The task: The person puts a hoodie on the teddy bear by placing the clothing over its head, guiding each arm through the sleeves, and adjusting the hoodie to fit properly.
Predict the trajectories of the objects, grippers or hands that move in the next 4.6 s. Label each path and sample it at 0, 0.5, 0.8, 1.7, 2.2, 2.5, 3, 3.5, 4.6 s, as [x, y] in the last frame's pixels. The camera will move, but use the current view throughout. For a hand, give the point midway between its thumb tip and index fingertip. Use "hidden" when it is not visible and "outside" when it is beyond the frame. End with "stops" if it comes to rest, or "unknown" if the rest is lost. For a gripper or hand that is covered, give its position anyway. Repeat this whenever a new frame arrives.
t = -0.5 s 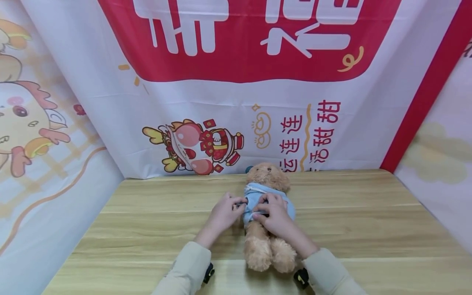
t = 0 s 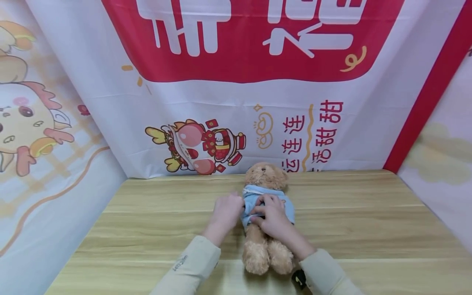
left hand: [237, 208] [233, 208] [235, 202] [238, 198] [241, 197] [239, 202] [230, 192] [232, 192] [232, 196]
right hand: [246, 216] [246, 220] [247, 222] [249, 216] [248, 212] [247, 213] [249, 215] [246, 204] [249, 204]

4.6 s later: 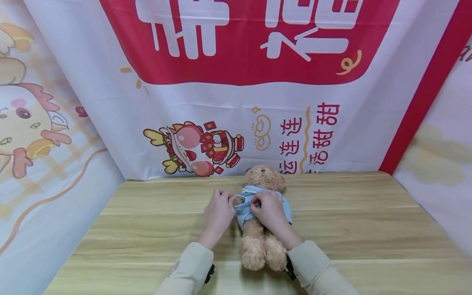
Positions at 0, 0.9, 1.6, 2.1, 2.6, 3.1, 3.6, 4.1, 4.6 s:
left hand: [230, 198] [239, 195] [247, 195] [266, 206] [266, 207] [269, 209] stops
right hand: [247, 205] [275, 194] [271, 204] [276, 208] [276, 203] [270, 205] [279, 204] [279, 208] [282, 214]

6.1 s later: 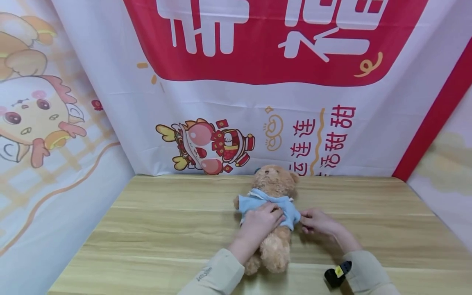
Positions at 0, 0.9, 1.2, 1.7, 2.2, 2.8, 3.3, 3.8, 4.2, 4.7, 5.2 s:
left hand: [281, 214] [274, 216] [277, 210] [271, 209] [274, 213] [275, 213] [277, 213] [260, 195] [252, 201] [252, 200] [249, 194]
right hand: [291, 219] [297, 201] [295, 199] [295, 202] [300, 195] [298, 200] [300, 194] [279, 199] [276, 199] [278, 192] [291, 204]

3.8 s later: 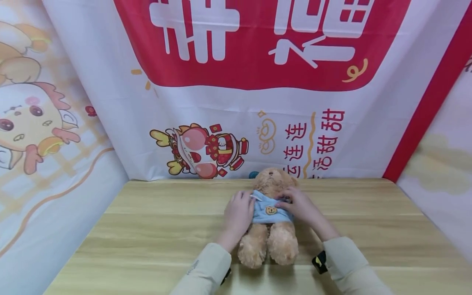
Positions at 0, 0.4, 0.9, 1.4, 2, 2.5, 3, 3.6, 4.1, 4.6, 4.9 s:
left hand: [253, 197] [246, 203] [246, 203] [243, 197] [242, 201] [245, 202] [242, 199] [238, 202] [241, 202] [247, 201] [246, 202]
right hand: [272, 201] [269, 201] [271, 195] [284, 206] [294, 200] [296, 202] [298, 209] [296, 194] [295, 200] [289, 200] [284, 198]

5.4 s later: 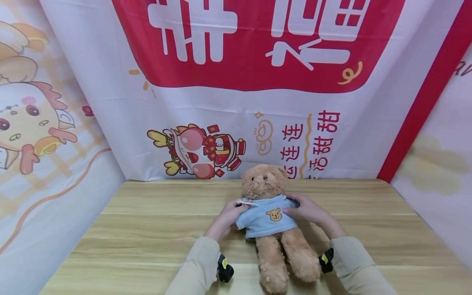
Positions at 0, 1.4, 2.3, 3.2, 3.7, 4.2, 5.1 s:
tan teddy bear: [272, 225] [272, 232] [269, 227] [270, 226] [268, 224] [267, 224] [267, 216]
light blue toy hoodie: [268, 217] [267, 228] [266, 222] [265, 219] [264, 216] [264, 219] [264, 209]
left hand: [247, 204] [252, 190] [243, 193] [243, 197] [243, 200] [242, 209] [240, 208]
right hand: [279, 200] [277, 206] [279, 193] [277, 201] [276, 218] [284, 203] [286, 204]

